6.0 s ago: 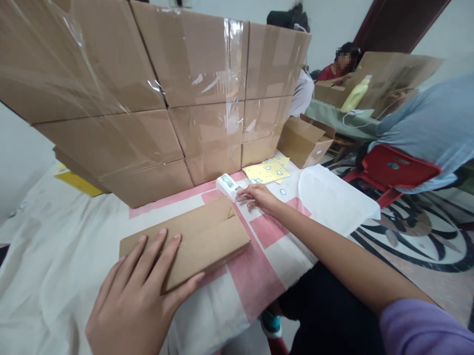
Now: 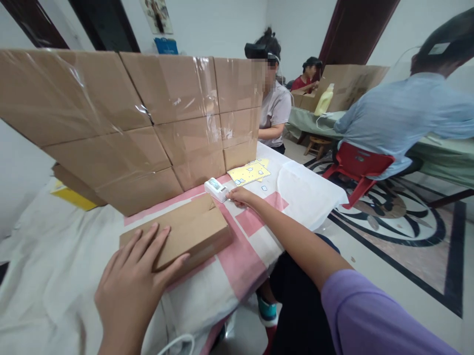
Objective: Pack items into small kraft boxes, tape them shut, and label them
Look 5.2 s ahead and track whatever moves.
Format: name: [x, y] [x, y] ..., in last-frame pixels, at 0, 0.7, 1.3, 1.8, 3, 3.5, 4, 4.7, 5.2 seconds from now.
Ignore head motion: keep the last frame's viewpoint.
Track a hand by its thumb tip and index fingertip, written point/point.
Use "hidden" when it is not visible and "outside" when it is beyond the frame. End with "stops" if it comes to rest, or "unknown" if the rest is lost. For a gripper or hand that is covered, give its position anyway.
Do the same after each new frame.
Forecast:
small kraft box: [181, 237] [195, 233] [193, 233] [204, 243] [193, 240] [193, 239] [191, 240] [192, 240] [288, 192]
small white label: hidden hidden [222, 186] hidden [195, 209] [197, 212] [197, 213] [197, 214] hidden
left hand: [180, 254]/[167, 226] [184, 243]/[173, 222] [187, 244]/[179, 221] [193, 213]/[190, 201] [199, 204]/[196, 199] [195, 207]/[190, 197] [199, 207]/[194, 200] [203, 215]/[196, 203] [176, 251]/[175, 245]

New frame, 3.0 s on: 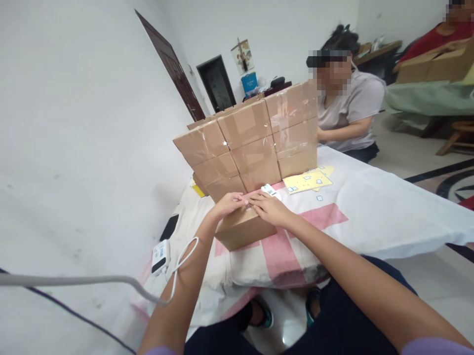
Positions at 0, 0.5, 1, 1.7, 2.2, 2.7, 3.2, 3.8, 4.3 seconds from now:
small kraft box: [244, 225] [246, 225] [244, 225] [245, 226] [333, 203] [377, 165] [366, 158] [354, 151] [354, 151]
left hand: [248, 201]/[248, 197] [247, 203]/[246, 197] [249, 203]/[248, 199] [250, 209]/[248, 201] [233, 225]/[233, 223] [244, 243]/[246, 245] [242, 242]/[243, 247] [192, 191]/[188, 192] [194, 187]/[191, 186]
right hand: [254, 206]/[244, 202] [254, 206]/[245, 203] [257, 212]/[248, 217] [259, 231]/[249, 199] [350, 221]/[345, 194] [372, 166]/[385, 157] unknown

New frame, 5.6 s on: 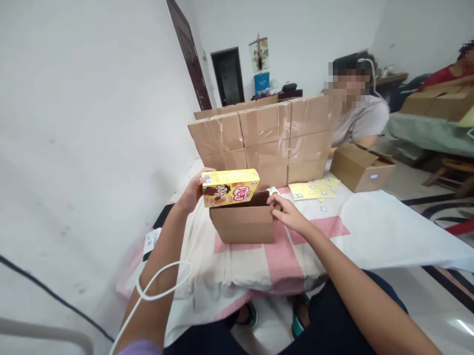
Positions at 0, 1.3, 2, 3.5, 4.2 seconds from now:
yellow snack box: [230, 187] [248, 215] [245, 198] [239, 222] [237, 224]
left hand: [204, 177]/[214, 174] [231, 203]/[228, 210] [238, 210]/[239, 199] [227, 228]/[224, 219] [225, 231]/[222, 221]
right hand: [274, 212]/[269, 205] [272, 221]/[267, 213] [270, 210]/[265, 206] [283, 223]/[276, 220] [285, 226]/[283, 221]

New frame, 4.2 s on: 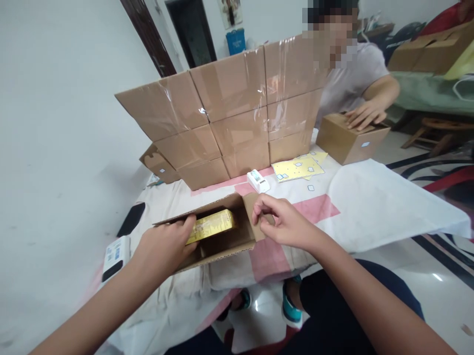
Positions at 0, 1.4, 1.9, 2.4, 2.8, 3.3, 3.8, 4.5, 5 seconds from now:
small kraft box: [211, 232] [226, 236] [228, 232] [221, 227] [219, 225] [223, 220] stops
yellow snack box: [207, 226] [223, 223] hidden hidden hidden hidden hidden hidden hidden
left hand: [192, 237]/[190, 223] [197, 237]/[205, 225] unknown
right hand: [264, 224]/[260, 220] [250, 220]/[247, 208] [253, 209]/[243, 186] [243, 216]/[242, 214] [244, 210]/[243, 209] [260, 180]/[262, 179] [258, 179]/[259, 177] [263, 184]/[264, 184] [270, 184]/[272, 188]

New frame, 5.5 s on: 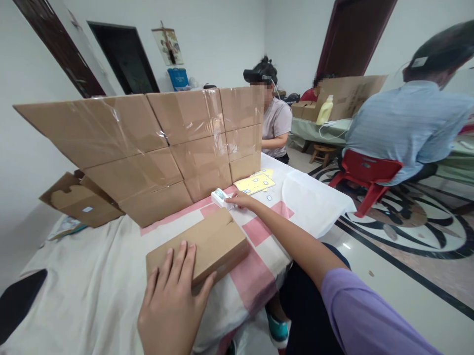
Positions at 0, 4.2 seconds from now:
right hand: [223, 201]/[232, 202] [237, 206]/[239, 205]

